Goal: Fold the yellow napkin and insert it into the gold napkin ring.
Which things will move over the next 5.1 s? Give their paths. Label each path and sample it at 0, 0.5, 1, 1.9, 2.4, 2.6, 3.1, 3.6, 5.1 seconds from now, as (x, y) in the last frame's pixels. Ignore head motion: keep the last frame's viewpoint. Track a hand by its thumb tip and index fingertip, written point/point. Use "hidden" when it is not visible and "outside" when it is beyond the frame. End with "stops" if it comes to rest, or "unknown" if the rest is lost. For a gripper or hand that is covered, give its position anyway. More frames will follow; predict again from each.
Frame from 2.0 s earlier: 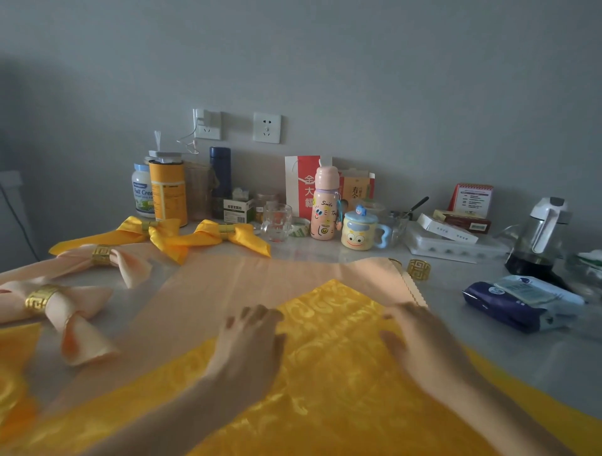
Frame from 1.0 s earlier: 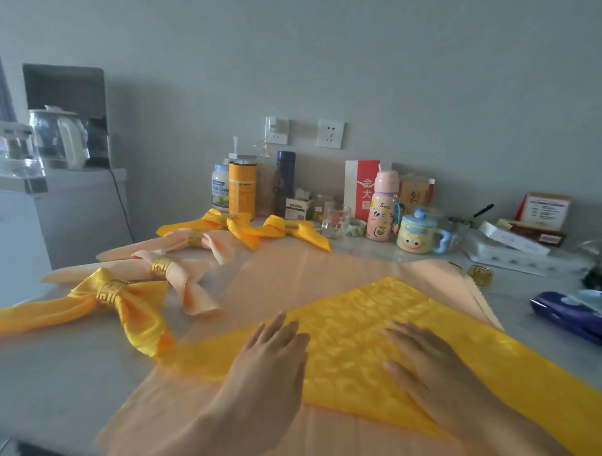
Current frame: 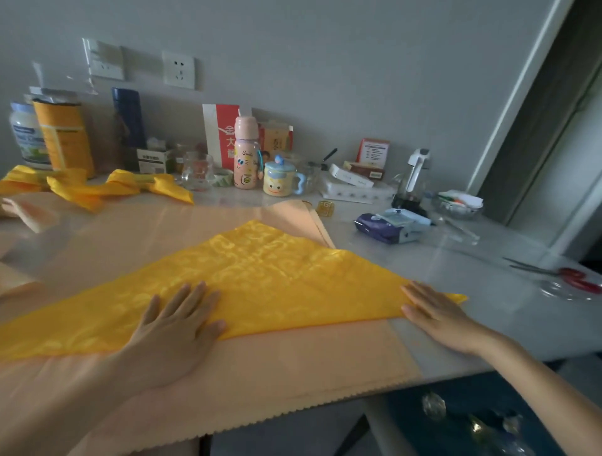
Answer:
yellow satin napkin: (249, 282) (256, 290) (256, 287) (263, 292) (261, 307) (258, 304) (267, 306) (265, 308) (256, 307)
left hand: (221, 315)/(217, 279) (228, 246)/(218, 236) (233, 241)/(226, 237) (222, 232)/(237, 227) (245, 240)/(238, 240) (246, 244)/(237, 239) (243, 244)/(241, 237) (253, 244)/(250, 237) (249, 256)/(239, 251)
right hand: (397, 305)/(398, 279) (299, 242)/(297, 230) (277, 238)/(294, 235) (283, 235)/(272, 225) (279, 224)/(269, 234) (253, 246)/(248, 245) (273, 248)/(261, 230) (271, 237)/(270, 236) (267, 265)/(255, 257)

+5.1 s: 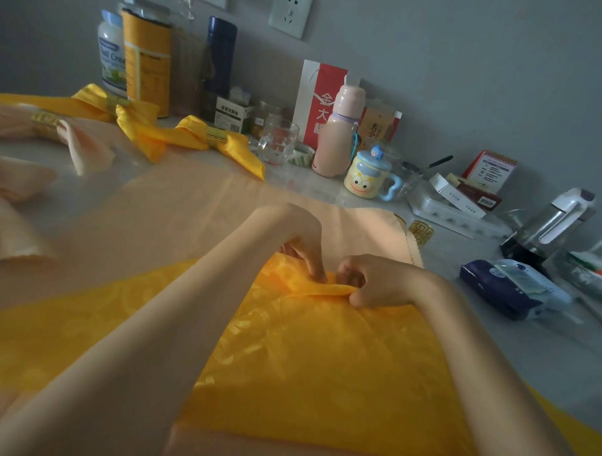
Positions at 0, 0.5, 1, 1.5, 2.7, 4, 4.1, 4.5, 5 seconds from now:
yellow satin napkin: (315, 357) (317, 361) (318, 355) (314, 358) (313, 347) (320, 373) (318, 368) (326, 360) (330, 360)
left hand: (325, 284)/(309, 267) (326, 304)/(326, 254) (306, 272)/(315, 271) (290, 292)/(314, 285) (304, 287)/(310, 258) (336, 317)/(341, 278) (334, 317)/(342, 277) (308, 309)/(322, 276) (280, 305)/(292, 281)
right hand: (344, 303)/(330, 286) (350, 309)/(339, 294) (371, 287)/(363, 280) (365, 285)/(354, 280) (376, 304)/(362, 263) (337, 308)/(338, 272) (335, 305)/(338, 270) (375, 314)/(373, 282) (392, 345)/(382, 291)

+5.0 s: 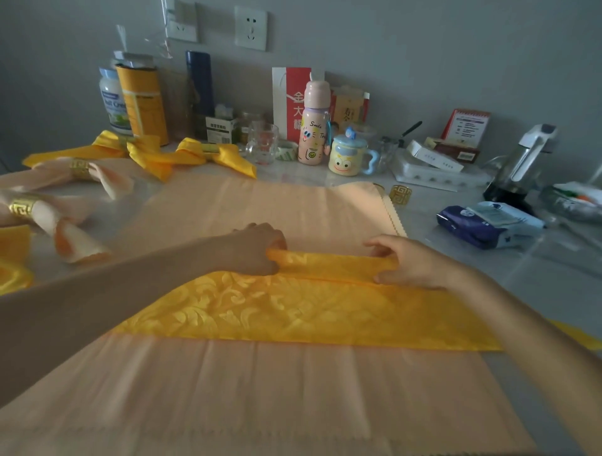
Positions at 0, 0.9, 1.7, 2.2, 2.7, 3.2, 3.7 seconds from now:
yellow satin napkin: (325, 301) (326, 313) (320, 309) (319, 326) (314, 322) (320, 323) (289, 321)
left hand: (278, 266)/(286, 249) (290, 277)/(292, 262) (272, 296)/(281, 271) (220, 325)/(265, 318) (314, 311)/(305, 276) (310, 323)/(305, 275) (206, 305)/(202, 265)
right hand: (370, 280)/(360, 242) (373, 288)/(362, 282) (378, 305)/(363, 275) (411, 337)/(380, 328) (319, 317)/(316, 280) (331, 316)/(325, 281) (325, 326)/(319, 281)

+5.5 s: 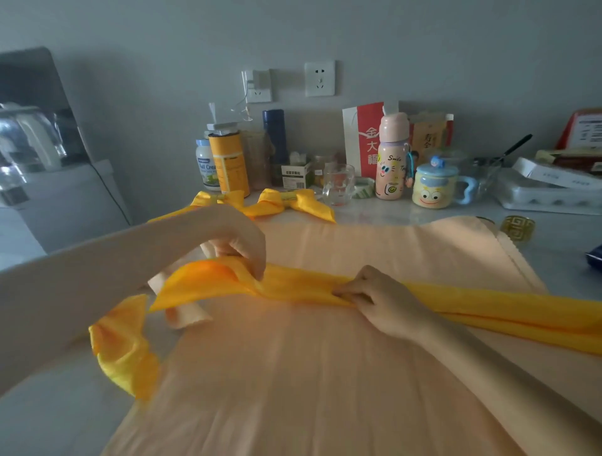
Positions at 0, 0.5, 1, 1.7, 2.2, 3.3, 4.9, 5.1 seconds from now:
yellow satin napkin: (414, 301) (419, 313) (424, 327) (432, 346) (438, 341) (446, 352) (383, 364) (400, 346)

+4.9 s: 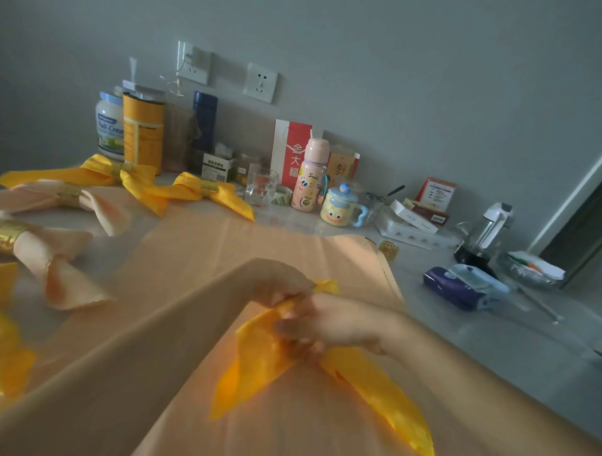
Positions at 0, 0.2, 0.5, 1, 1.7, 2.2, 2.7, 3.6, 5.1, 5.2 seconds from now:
yellow satin napkin: (296, 343) (304, 333) (304, 338) (292, 337) (291, 329) (286, 339) (290, 326) (292, 324) (292, 318) (289, 317)
gold napkin ring: (388, 250) (388, 250) (388, 250) (388, 250) (388, 250) (388, 250) (388, 250) (388, 249) (407, 346) (409, 353)
right hand: (274, 330)/(280, 337) (338, 280)/(325, 267) (319, 291)/(317, 298) (309, 306)/(314, 307) (311, 337)/(335, 327) (284, 326)/(284, 288) (294, 324)/(301, 285) (387, 266)/(381, 255) (412, 352)/(412, 362) (415, 358)/(413, 367)

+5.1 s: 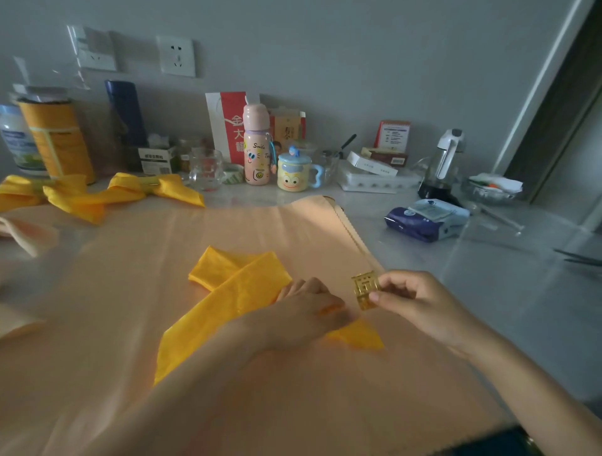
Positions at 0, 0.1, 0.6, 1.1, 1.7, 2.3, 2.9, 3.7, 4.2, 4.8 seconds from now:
yellow satin napkin: (245, 291) (243, 292) (241, 299) (238, 301) (228, 303) (224, 303) (225, 293) (222, 280) (224, 280) (227, 284)
gold napkin ring: (366, 290) (369, 296) (359, 310) (348, 306) (100, 396) (44, 415) (73, 382) (131, 331) (151, 335) (146, 340)
left hand: (357, 321)/(352, 302) (348, 330)/(349, 300) (336, 301)/(340, 293) (342, 303)/(344, 292) (218, 399)/(234, 321) (148, 392)/(147, 302) (146, 370)/(124, 329) (186, 340)/(171, 308) (169, 346)/(186, 321) (164, 332)/(174, 325)
right hand: (365, 294)/(366, 304) (368, 299)/(369, 308) (367, 313)/(372, 322) (355, 307)/(362, 318) (174, 355)/(172, 358) (199, 373)/(161, 344) (175, 332)/(167, 319) (178, 330)/(172, 325) (181, 336)/(190, 308) (172, 355)/(151, 311)

